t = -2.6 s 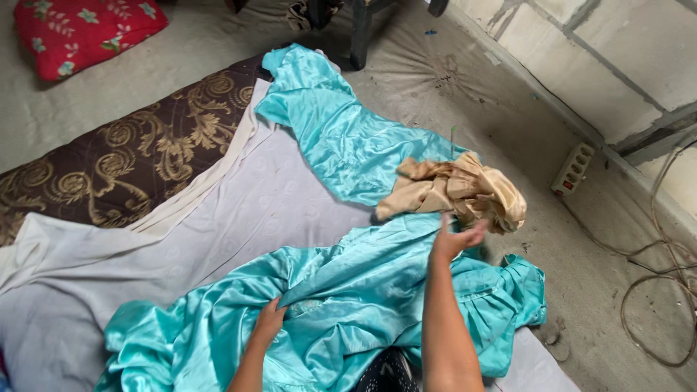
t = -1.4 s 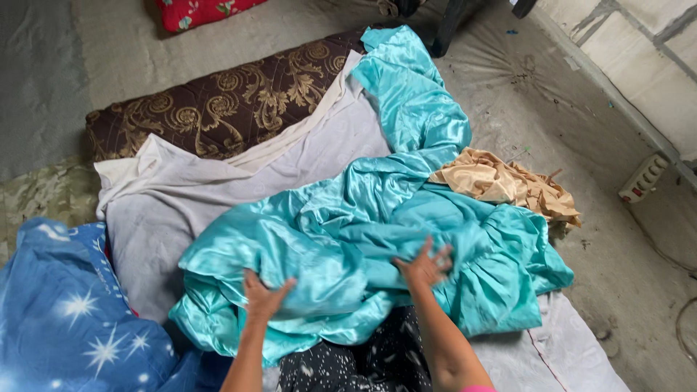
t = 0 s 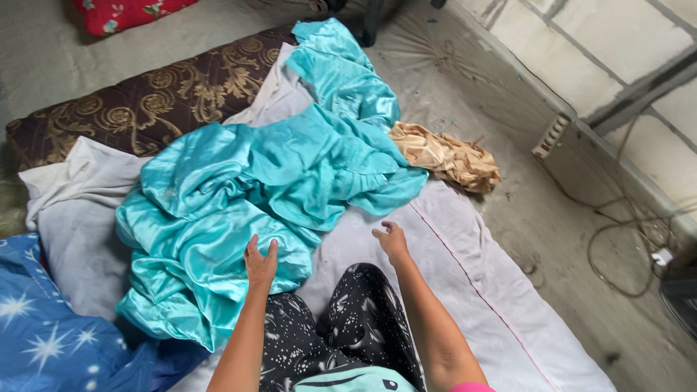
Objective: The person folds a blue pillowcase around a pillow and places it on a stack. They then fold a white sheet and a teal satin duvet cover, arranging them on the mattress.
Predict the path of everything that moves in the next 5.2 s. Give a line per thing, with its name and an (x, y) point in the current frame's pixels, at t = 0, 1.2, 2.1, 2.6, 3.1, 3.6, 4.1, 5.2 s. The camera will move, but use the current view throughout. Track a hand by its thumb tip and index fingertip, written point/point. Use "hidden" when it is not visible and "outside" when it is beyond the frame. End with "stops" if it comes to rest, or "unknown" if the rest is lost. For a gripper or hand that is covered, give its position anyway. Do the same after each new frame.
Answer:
white sheet: (436, 256) (436, 256) (411, 328) (420, 348) (407, 321) (414, 318) (401, 304) (424, 240)
left hand: (275, 242)/(253, 235) (332, 301)/(325, 277) (325, 294)/(323, 296) (319, 288)/(323, 291) (312, 288)/(316, 293) (314, 298)/(317, 304) (312, 285)/(315, 293) (357, 286)/(347, 285)
right hand: (373, 231)/(383, 222) (430, 285)/(433, 280) (436, 277)/(440, 280) (428, 285)/(428, 291) (403, 276)/(426, 258) (406, 268)/(414, 264) (424, 272)/(449, 255) (382, 250)/(380, 243)

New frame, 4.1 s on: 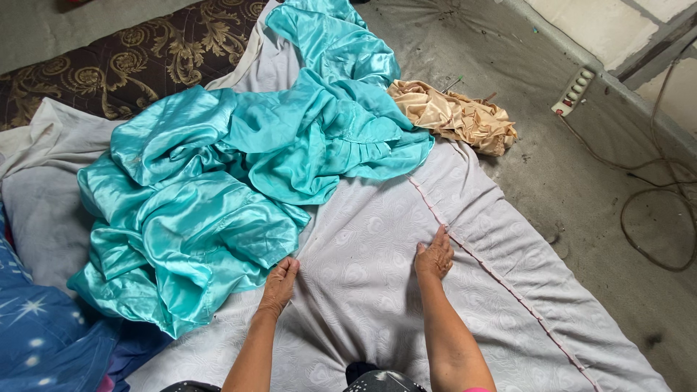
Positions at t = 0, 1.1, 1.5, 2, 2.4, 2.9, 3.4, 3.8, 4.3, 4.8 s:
white sheet: (359, 261) (361, 254) (357, 252) (351, 281) (369, 323) (387, 359) outside outside outside outside
left hand: (297, 261)/(300, 270) (342, 259)/(333, 259) (337, 241)/(329, 251) (330, 283)/(308, 281) (333, 350)/(307, 345) (329, 379)/(296, 375) outside outside outside outside
right hand: (418, 245)/(445, 226) (371, 222)/(369, 215) (375, 208)/(376, 205) (380, 246)/(384, 242) (390, 300)/(394, 293) (394, 329)/(397, 318) (429, 353)/(430, 347) (449, 382)/(448, 366) outside outside

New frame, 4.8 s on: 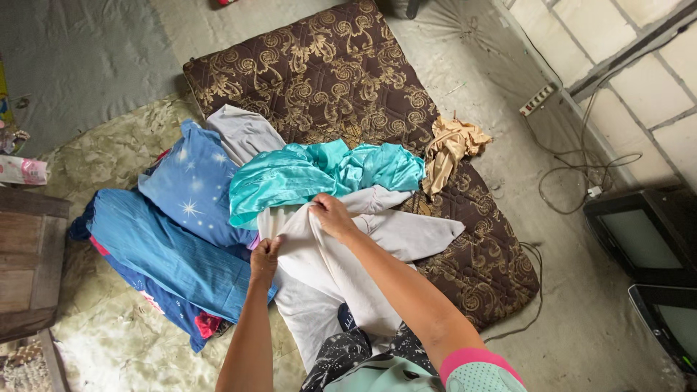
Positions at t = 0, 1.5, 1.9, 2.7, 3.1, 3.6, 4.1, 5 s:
white sheet: (327, 250) (359, 228) (355, 244) (327, 279) (333, 261) (330, 233) (314, 179) (275, 224)
left hand: (280, 237)/(276, 253) (321, 222)/(330, 221) (313, 239)/(318, 233) (300, 276)/(299, 275) (311, 261)/(312, 267) (285, 222)/(299, 226) (233, 151)/(250, 166) (217, 207)/(231, 205)
right hand: (311, 208)/(314, 207) (344, 155)/(344, 161) (343, 191)/(347, 186) (321, 224)/(306, 223) (331, 207)/(317, 205) (311, 175)/(319, 181) (288, 114)/(285, 113) (257, 172)/(255, 169)

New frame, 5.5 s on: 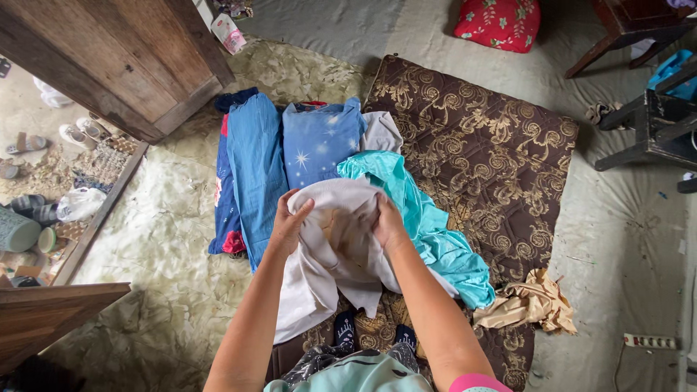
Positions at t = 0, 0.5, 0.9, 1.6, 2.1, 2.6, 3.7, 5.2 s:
white sheet: (332, 245) (338, 251) (343, 252) (369, 291) (241, 360) outside (254, 267) (254, 267)
left hand: (310, 200)/(301, 190) (304, 212)/(310, 218) (313, 244)/(286, 250) (336, 285)/(324, 296) (90, 375)/(110, 363) outside (152, 332)/(141, 321) (421, 227)/(416, 214)
right hand: (381, 195)/(371, 192) (392, 200)/(395, 199) (381, 219)/(403, 207) (410, 261)/(419, 249) (292, 285)/(298, 273) (112, 346)/(104, 339) (223, 288)/(225, 270) (483, 227)/(481, 220)

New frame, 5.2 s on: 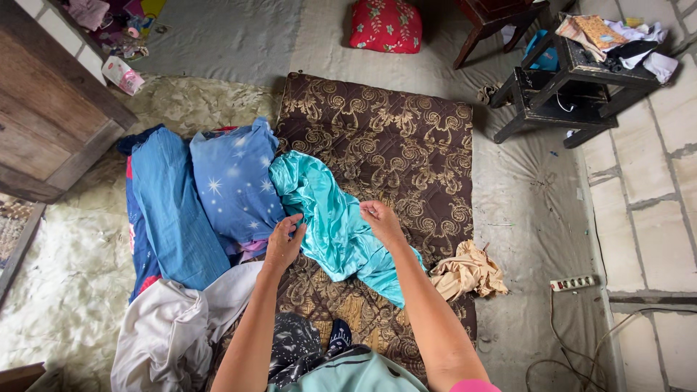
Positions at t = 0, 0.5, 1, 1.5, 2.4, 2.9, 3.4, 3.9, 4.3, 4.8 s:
teal satin duvet cover: (340, 231) (340, 231) (340, 231) (340, 231) (330, 224) (330, 207) (341, 164) (344, 165) (333, 172) (340, 176)
left hand: (304, 226)/(299, 216) (307, 190)/(306, 183) (299, 175)/(299, 171) (305, 191)/(305, 186) (316, 220)/(310, 221) (297, 174)/(300, 183) (282, 78)/(289, 82) (335, 73)/(338, 81) (317, 86)/(319, 95) (293, 121)/(283, 123)
right hand: (361, 213)/(361, 207) (366, 190)/(365, 187) (351, 184)/(351, 182) (344, 198)/(347, 198) (339, 233)/(346, 235) (376, 188)/(378, 188) (457, 113)/(457, 117) (357, 169)/(374, 142) (342, 170)/(355, 150) (409, 123)/(414, 125)

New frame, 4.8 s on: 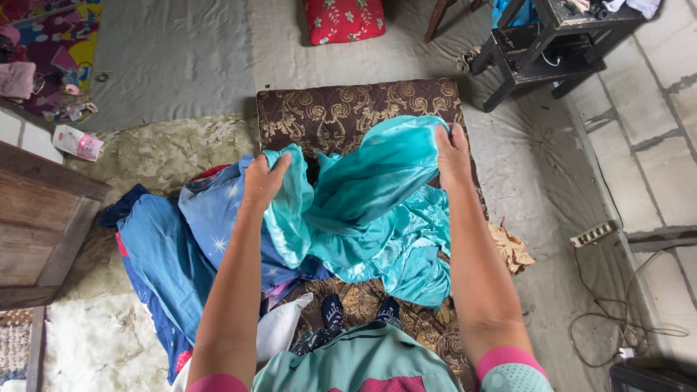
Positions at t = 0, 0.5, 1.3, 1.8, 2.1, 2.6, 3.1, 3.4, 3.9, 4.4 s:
teal satin duvet cover: (365, 212) (372, 219) (366, 221) (361, 220) (357, 220) (363, 201) (372, 205) (372, 211) (371, 169) (386, 138)
left hand: (289, 157)/(276, 161) (345, 190)/(330, 148) (334, 160)/(333, 159) (312, 156)/(312, 156) (282, 127)/(289, 130) (310, 142)/(305, 127) (320, 165)/(313, 149) (314, 161)/(305, 143) (317, 106)/(310, 102) (356, 93)/(335, 79)
right hand: (431, 131)/(434, 130) (397, 159)/(398, 151) (418, 162)/(429, 149) (417, 171)/(427, 159) (403, 195)/(421, 166) (495, 111)/(502, 102) (493, 131)/(499, 126) (442, 172)/(457, 148) (458, 110)/(455, 106) (461, 69)/(463, 68)

